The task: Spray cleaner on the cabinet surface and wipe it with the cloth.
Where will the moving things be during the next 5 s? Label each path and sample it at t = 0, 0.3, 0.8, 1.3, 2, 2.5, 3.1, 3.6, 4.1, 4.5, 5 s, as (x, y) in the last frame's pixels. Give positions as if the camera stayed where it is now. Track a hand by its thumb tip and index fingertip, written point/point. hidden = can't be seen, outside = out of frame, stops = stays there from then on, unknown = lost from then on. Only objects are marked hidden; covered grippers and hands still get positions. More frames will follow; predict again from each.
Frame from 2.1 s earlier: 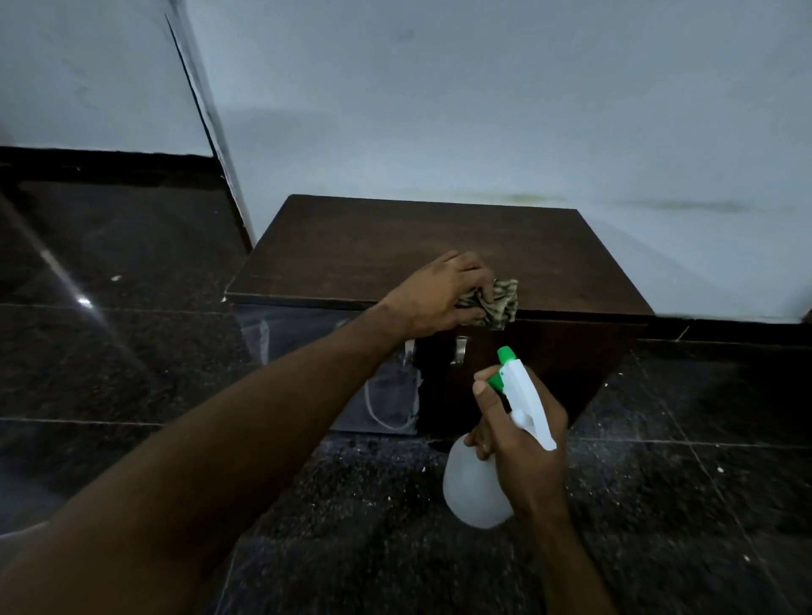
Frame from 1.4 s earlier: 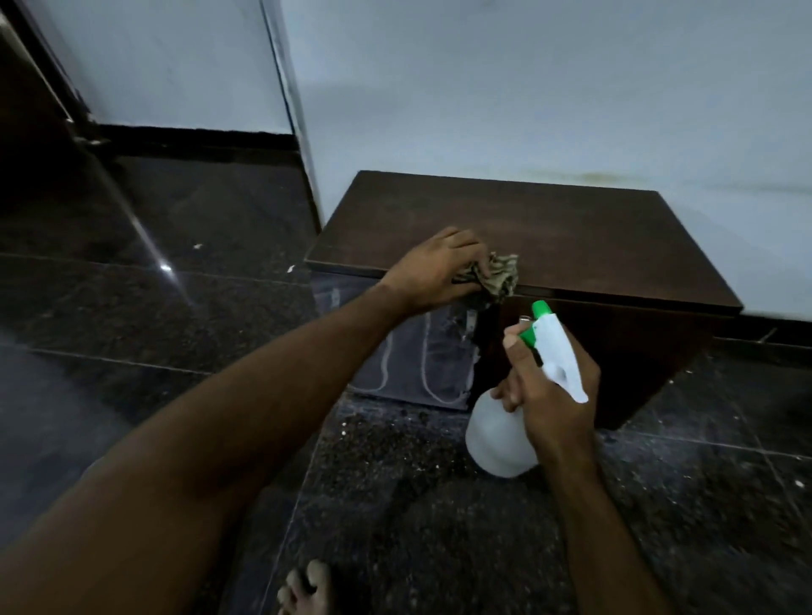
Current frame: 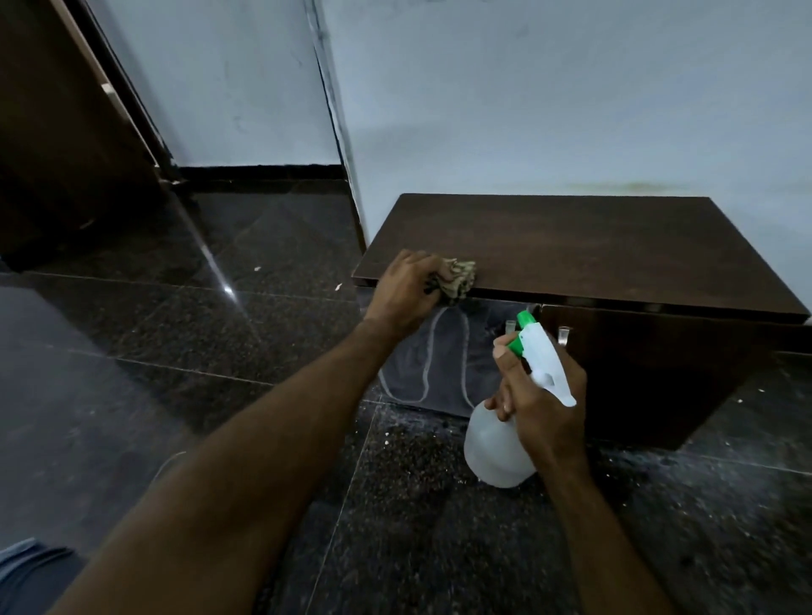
patterned cleaning cloth: (454, 278) (395, 272) (501, 280) (448, 271) (394, 257) (393, 258) (393, 257) (394, 257) (394, 258) (395, 258) (401, 262)
white spray bottle with green nozzle: (513, 410) (524, 415) (544, 440) (537, 433) (476, 453) (432, 467) (482, 518) (514, 548) (510, 533) (522, 544) (516, 541)
left hand: (431, 298)/(443, 284) (374, 288)/(380, 273) (486, 298)/(488, 284) (427, 279)/(429, 268) (376, 266)/(379, 257) (378, 266)/(378, 258) (376, 265)/(377, 259) (378, 264)/(380, 259) (379, 264)/(381, 260) (379, 264)/(383, 260) (385, 264)/(390, 257)
right hand: (500, 346)/(500, 356) (514, 354)/(511, 361) (539, 374)/(539, 373) (534, 363)/(533, 383) (470, 388)/(466, 392) (414, 407)/(419, 426) (462, 456)/(466, 474) (479, 482)/(488, 491) (488, 475)/(494, 487) (504, 479)/(508, 492) (498, 474)/(503, 486)

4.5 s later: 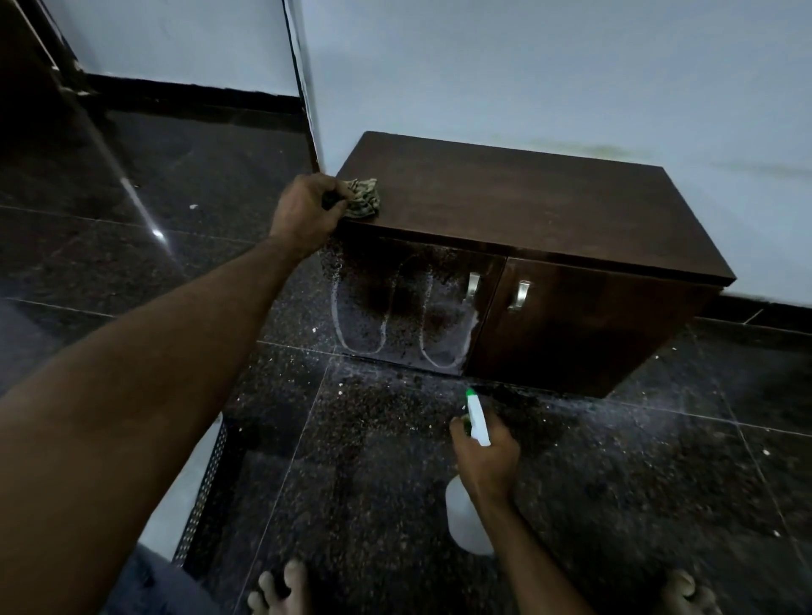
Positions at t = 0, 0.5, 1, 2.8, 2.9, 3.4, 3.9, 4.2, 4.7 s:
patterned cleaning cloth: (360, 198) (367, 202) (404, 276) (459, 368) (460, 354) (446, 270) (461, 275) (471, 327) (507, 290)
white spray bottle with green nozzle: (471, 481) (466, 478) (482, 449) (521, 425) (524, 419) (524, 406) (522, 404) (540, 399) (543, 402)
left hand: (342, 204)/(346, 199) (349, 204)/(354, 197) (413, 290)/(397, 287) (469, 367)/(469, 371) (474, 358)/(471, 364) (448, 284)/(432, 270) (454, 285)/(447, 271) (469, 328)/(466, 325) (498, 283)/(504, 290)
right hand: (458, 424)/(461, 435) (452, 419)/(457, 430) (477, 392)/(479, 404) (517, 384)/(519, 388) (520, 374)/(521, 374) (521, 358)/(524, 351) (518, 358)/(520, 353) (537, 352)/(541, 346) (543, 356)/(542, 360)

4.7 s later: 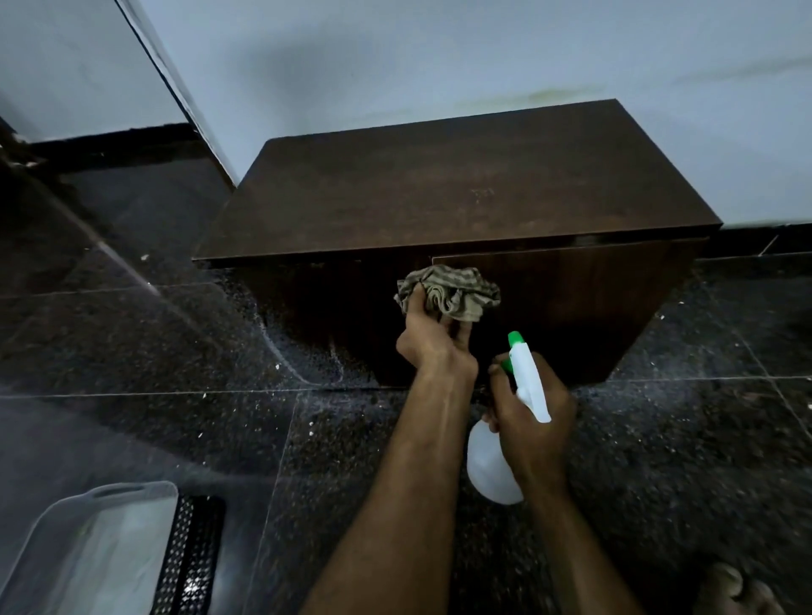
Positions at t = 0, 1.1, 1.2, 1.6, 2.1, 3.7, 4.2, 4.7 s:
patterned cleaning cloth: (448, 292) (380, 324) (381, 307) (392, 301) (400, 335) hidden (245, 336) (293, 376)
white spray bottle with green nozzle: (505, 427) (510, 425) (505, 425) (505, 419) (502, 422) (413, 389) (389, 384) (388, 385)
left hand: (434, 286)/(446, 292) (386, 337)/(366, 333) (386, 320)/(368, 315) (397, 321)/(387, 305) (416, 334)/(401, 334) unknown
right hand: (497, 369)/(497, 373) (499, 355)/(497, 354) (495, 359)/(492, 360) (496, 353)/(494, 354) (491, 361)/(490, 356) (396, 328)/(396, 332) (361, 336)/(369, 353) (364, 333)/(383, 357)

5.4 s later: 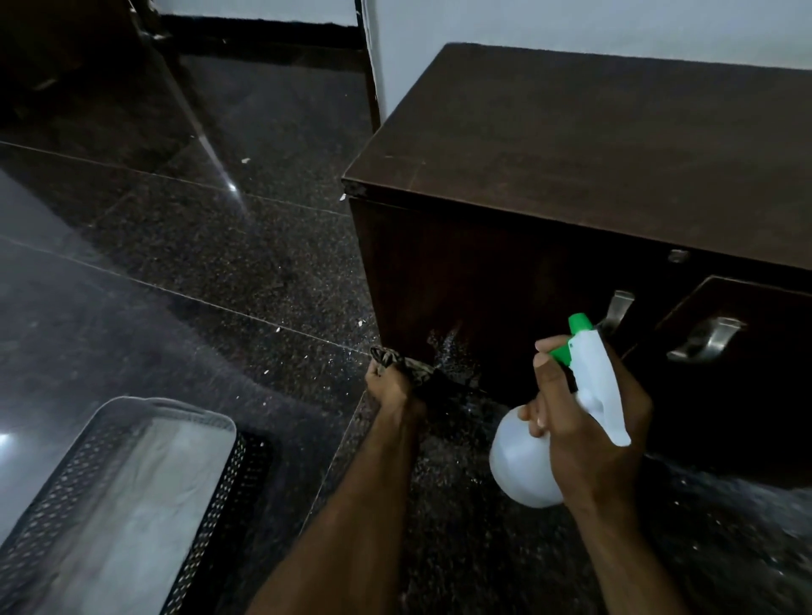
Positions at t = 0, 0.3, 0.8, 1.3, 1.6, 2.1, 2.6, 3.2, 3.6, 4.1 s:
patterned cleaning cloth: (393, 363) (459, 320) (484, 375) (482, 378) (564, 313) (568, 333) (590, 345) (718, 258) (658, 328) (729, 329)
white spray bottle with green nozzle: (554, 420) (576, 439) (589, 452) (639, 470) (678, 483) (750, 507) (803, 518) outside outside outside
left hand: (400, 362)/(394, 348) (464, 333)/(442, 306) (479, 385)/(466, 370) (491, 377)/(485, 371) (569, 333)/(565, 302) (556, 357)/(578, 316) (580, 344)/(597, 318) (704, 282)/(721, 253) (647, 348)/(677, 334) (696, 329)/(747, 313)
right hand: (548, 356)/(541, 351) (570, 371)/(565, 367) (581, 388)/(574, 382) (636, 400)/(627, 391) (681, 402)/(673, 397) (756, 415)/(743, 405) outside/(804, 405) outside outside outside

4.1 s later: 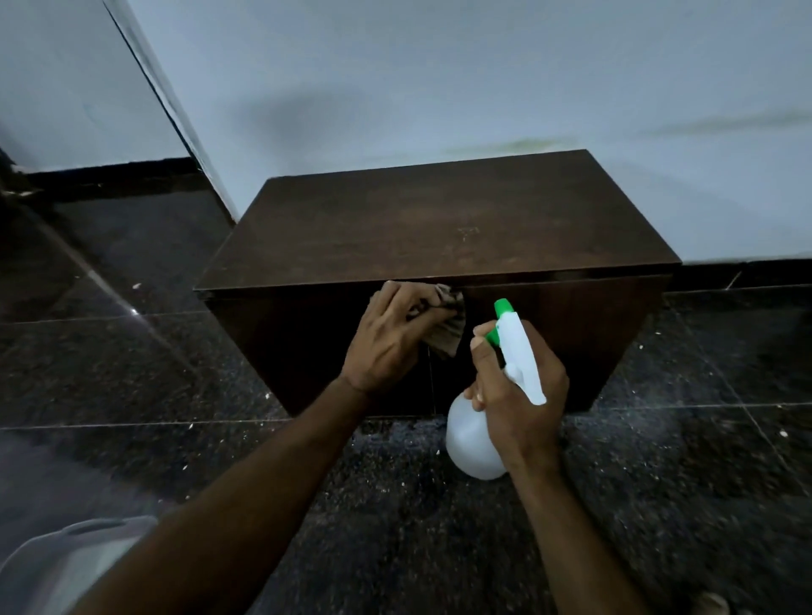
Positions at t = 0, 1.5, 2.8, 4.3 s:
patterned cleaning cloth: (440, 316) (682, 307) (570, 281) (264, 387)
white spray bottle with green nozzle: (492, 398) (683, 393) (599, 376) (376, 388)
left hand: (425, 321)/(444, 305) (655, 315)/(684, 295) (551, 291)/(580, 265) (269, 392)/(268, 382)
right hand: (482, 336)/(480, 337) (708, 328)/(685, 357) (611, 308)/(604, 317) (368, 336)/(361, 336)

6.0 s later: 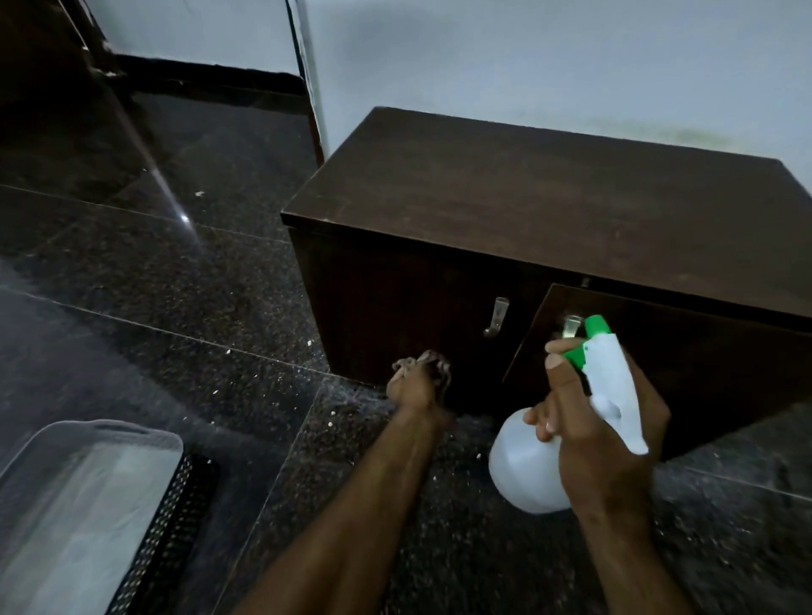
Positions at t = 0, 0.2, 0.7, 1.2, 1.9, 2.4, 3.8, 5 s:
patterned cleaning cloth: (426, 369) (441, 299) (469, 409) (520, 350) (579, 314) (562, 352) hidden hidden
white spray bottle with green nozzle: (560, 424) (575, 425) (599, 447) (678, 483) (729, 479) (777, 480) (806, 585) outside
left hand: (427, 365)/(425, 362) (453, 306)/(430, 290) (477, 407)/(486, 407) (527, 354)/(517, 338) (560, 327)/(583, 309) (539, 408)/(562, 401) (568, 462)/(587, 462) (619, 450)/(631, 442)
right hand: (559, 360)/(550, 352) (576, 359)/(571, 351) (596, 379)/(590, 374) (678, 396)/(677, 393) (750, 402)/(732, 393) (803, 397)/(799, 393) outside outside

